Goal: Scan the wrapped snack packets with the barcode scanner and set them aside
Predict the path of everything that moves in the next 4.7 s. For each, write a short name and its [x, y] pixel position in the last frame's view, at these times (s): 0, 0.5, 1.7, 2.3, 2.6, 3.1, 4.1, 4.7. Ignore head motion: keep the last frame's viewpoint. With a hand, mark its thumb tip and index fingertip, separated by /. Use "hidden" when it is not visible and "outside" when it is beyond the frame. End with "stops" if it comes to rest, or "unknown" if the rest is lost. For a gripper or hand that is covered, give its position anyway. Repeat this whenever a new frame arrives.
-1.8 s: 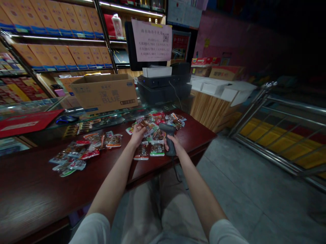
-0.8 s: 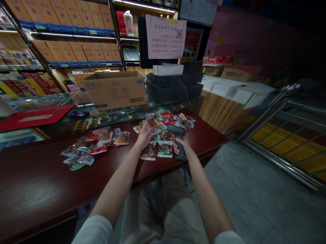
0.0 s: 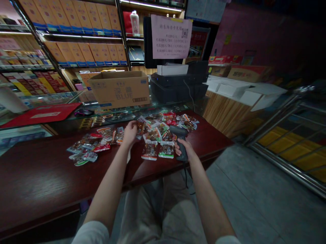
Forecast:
orange-edged brown snack packet: [131, 130] [116, 134] hidden hidden hidden hidden hidden hidden
orange-striped clear snack packet: [150, 150] [150, 150] [155, 127] [154, 126] [153, 126] [126, 132] stops
orange-edged clear snack packet: hidden hidden hidden hidden hidden [142, 126] [143, 128] [151, 119]

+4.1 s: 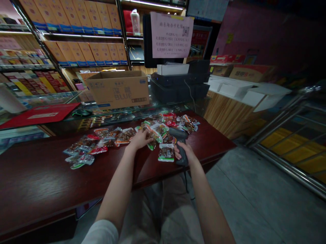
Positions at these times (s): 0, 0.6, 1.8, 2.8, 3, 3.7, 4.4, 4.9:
orange-edged clear snack packet: [142, 129] [150, 121] hidden [123, 134] [122, 136] [122, 136] [122, 136] hidden
green-striped clear snack packet: hidden hidden hidden [145, 126] [145, 126] [153, 121] [156, 125] [119, 128]
left hand: [153, 138]/[150, 135] [150, 124]/[152, 123] unknown

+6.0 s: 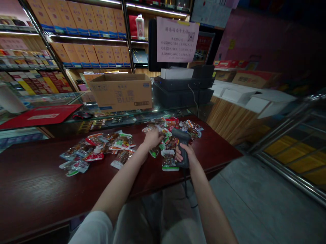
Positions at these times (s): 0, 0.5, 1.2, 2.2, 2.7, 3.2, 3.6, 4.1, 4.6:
green-striped clear snack packet: [162, 135] [161, 126] [155, 127] [159, 132] [157, 131] [159, 132] [153, 133] [131, 141] [123, 142]
left hand: [162, 137]/[159, 131] [160, 130]/[156, 127] [152, 133]/[153, 126] [154, 132]/[157, 128] [155, 133]/[153, 127] [153, 133]/[154, 127] [150, 132]/[151, 126] [135, 144]/[139, 137] [142, 142]/[137, 141]

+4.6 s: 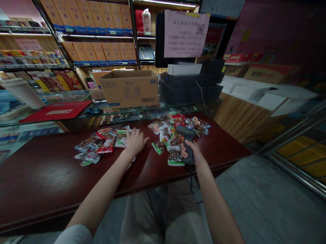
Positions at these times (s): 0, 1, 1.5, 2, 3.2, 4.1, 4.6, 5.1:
green-striped clear snack packet: [158, 146] [164, 122] [161, 124] [154, 128] [158, 126] [136, 137] [133, 141] [133, 141]
green-striped clear snack packet: hidden hidden hidden hidden hidden [162, 131] [160, 132] [153, 122]
left hand: [148, 138]/[144, 136] [163, 127]/[159, 121] [159, 130]/[159, 124] [147, 119]/[159, 125] [155, 123]/[158, 118] [142, 135]/[143, 135] [164, 137]/[160, 133] [156, 126]/[150, 124]

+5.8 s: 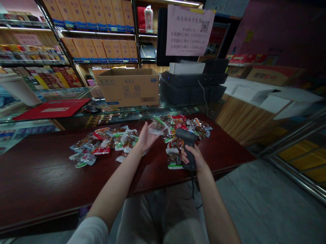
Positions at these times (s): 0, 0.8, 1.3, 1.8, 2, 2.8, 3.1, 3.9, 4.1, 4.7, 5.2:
dark gray barcode scanner: [189, 146] [188, 147] [188, 147] [188, 147] [188, 147] [187, 149] [187, 149] [190, 146] [190, 145] [194, 143] [195, 143]
green-striped clear snack packet: [157, 126] [156, 132] [158, 134] [159, 132] [159, 132] [157, 133] [156, 133] [122, 135] stops
left hand: [149, 121]/[158, 122] [158, 128]/[157, 126] [159, 127]/[160, 131] [162, 130]/[160, 131] [162, 130]/[160, 131] [156, 126]/[154, 128] [156, 126]/[155, 128] [131, 139]/[127, 137] [127, 138]/[129, 133] [167, 136]/[161, 135] [160, 127]/[158, 127]
right hand: [185, 146]/[181, 144] [184, 146]/[181, 145] [184, 147]/[181, 145] [184, 146]/[181, 145] [184, 146]/[181, 145] [182, 148]/[180, 148] [183, 148]/[180, 147] [186, 144]/[183, 144] [187, 145]/[183, 144] [192, 142]/[187, 141] [192, 143]/[187, 141]

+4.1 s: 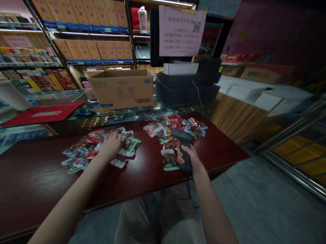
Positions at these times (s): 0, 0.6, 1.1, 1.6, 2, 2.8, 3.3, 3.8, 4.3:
dark gray barcode scanner: [185, 146] [189, 144] [189, 144] [179, 141] [177, 141] [182, 140] [184, 138] stops
green-striped clear snack packet: [158, 129] [158, 129] [156, 130] [153, 126] [150, 127] [103, 133] hidden hidden hidden
left hand: [122, 141]/[124, 135] [163, 138]/[157, 137] [154, 129]/[154, 128] [148, 121]/[148, 124] [146, 123]/[146, 126] [117, 132]/[114, 127] [131, 145]/[129, 141] [159, 121]/[156, 116] [161, 124]/[158, 119]
right hand: [181, 146]/[178, 145] [187, 143]/[182, 142] [186, 144]/[181, 142] [174, 141]/[173, 141] [172, 142]/[172, 142] [178, 139]/[177, 139] [180, 137]/[178, 136] stops

